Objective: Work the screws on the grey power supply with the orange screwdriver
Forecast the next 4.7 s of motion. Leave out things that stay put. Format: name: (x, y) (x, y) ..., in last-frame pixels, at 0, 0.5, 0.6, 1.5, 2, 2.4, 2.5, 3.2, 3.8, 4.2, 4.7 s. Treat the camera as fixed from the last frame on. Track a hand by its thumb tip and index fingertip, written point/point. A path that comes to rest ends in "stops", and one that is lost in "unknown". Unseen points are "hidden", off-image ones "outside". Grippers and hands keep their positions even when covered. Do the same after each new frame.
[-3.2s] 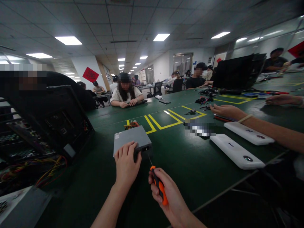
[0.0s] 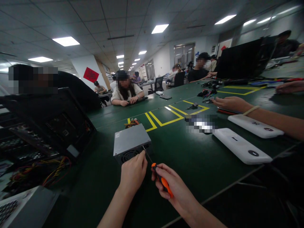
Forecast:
orange and black screwdriver: (158, 174) (159, 174) (158, 172) (162, 169) (162, 169) (162, 169) (162, 169) (162, 168) (163, 171) (163, 170) (162, 165)
left hand: (144, 158)/(146, 152) (144, 158)/(146, 153) (144, 158)/(146, 153) (144, 160)/(145, 148) (145, 159)/(144, 149) (146, 160)/(145, 148) (146, 160)/(145, 148) (146, 160)/(147, 155) (140, 154)/(141, 152) (138, 153)/(140, 150) (138, 153)/(139, 150)
right hand: (155, 167)/(155, 171) (157, 167)/(157, 170) (155, 166)/(156, 169) (158, 163)/(158, 166) (158, 163)/(159, 167) (159, 163)/(158, 167) (158, 163)/(158, 167) (157, 163)/(158, 166) (158, 166)/(159, 169) (159, 164)/(160, 168) (158, 162)/(158, 165)

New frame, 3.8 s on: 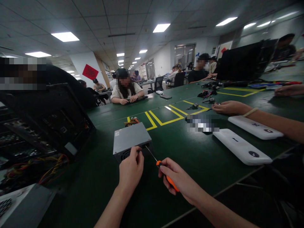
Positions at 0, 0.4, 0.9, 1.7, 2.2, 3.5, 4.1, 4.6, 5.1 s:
orange and black screwdriver: (163, 170) (163, 169) (162, 164) (161, 165) (159, 173) (153, 176) (155, 174) (157, 175) (170, 161)
left hand: (140, 153)/(141, 151) (139, 152)/(140, 149) (138, 152)/(140, 148) (138, 152)/(139, 149) (140, 152)/(142, 153) (142, 151)/(148, 154) (143, 150)/(146, 152) (142, 153)/(145, 156) (138, 151)/(138, 147)
right hand: (158, 165)/(159, 168) (159, 163)/(160, 167) (158, 161)/(159, 164) (158, 161)/(159, 163) (157, 168)/(156, 171) (154, 181)/(149, 173) (159, 178)/(150, 174) (162, 180)/(151, 173) (172, 168)/(167, 158)

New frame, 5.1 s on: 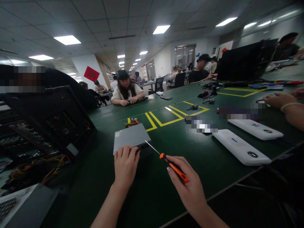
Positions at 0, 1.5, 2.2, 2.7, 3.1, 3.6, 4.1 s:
orange and black screwdriver: (169, 162) hidden (149, 127) (157, 126) (164, 170) (159, 168) (167, 171)
grey power supply with cables: (132, 142) (134, 144) (130, 136) (133, 142) (132, 140) stops
left hand: (137, 152)/(138, 148) (121, 141)/(122, 142) (115, 142)/(113, 137) (115, 142)/(113, 137) (137, 148)/(138, 143) (141, 148)/(142, 144) (140, 149)/(143, 145)

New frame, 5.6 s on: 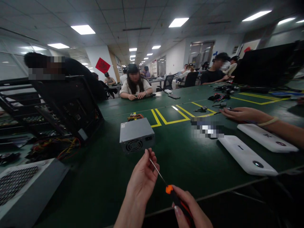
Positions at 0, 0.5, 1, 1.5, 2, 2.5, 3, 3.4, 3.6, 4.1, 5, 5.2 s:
orange and black screwdriver: hidden hidden (171, 189) (161, 168) (156, 165) (154, 165) (153, 165) (152, 165) (151, 163) (148, 158) (148, 166) (147, 166)
left hand: (148, 152)/(149, 150) (149, 157)/(150, 155) (148, 154)/(152, 153) (136, 136)/(134, 142) (126, 134)/(129, 146) (135, 138)/(137, 144) (147, 145)/(149, 151) (148, 145)/(151, 150) (149, 146)/(150, 151) (143, 142)/(143, 149) (138, 142)/(142, 136) (139, 143)/(142, 136)

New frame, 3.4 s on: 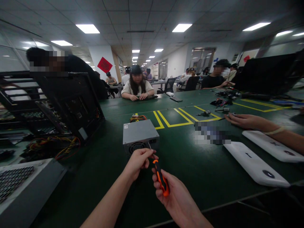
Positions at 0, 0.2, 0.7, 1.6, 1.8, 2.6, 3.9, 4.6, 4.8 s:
orange and black screwdriver: (158, 170) (157, 168) (155, 163) (154, 171) (154, 171) (153, 170) (155, 169) (162, 165) (157, 172)
left hand: (153, 149)/(156, 153) (155, 149)/(155, 155) (148, 145)/(148, 152) (143, 145)/(147, 138) stops
right hand: (160, 168)/(154, 170) (157, 181)/(156, 163) (158, 186)/(153, 182) (157, 207)/(146, 186) (155, 207)/(147, 182) (156, 202)/(148, 182) (156, 189)/(152, 185) (160, 171)/(163, 169) (154, 169)/(157, 173)

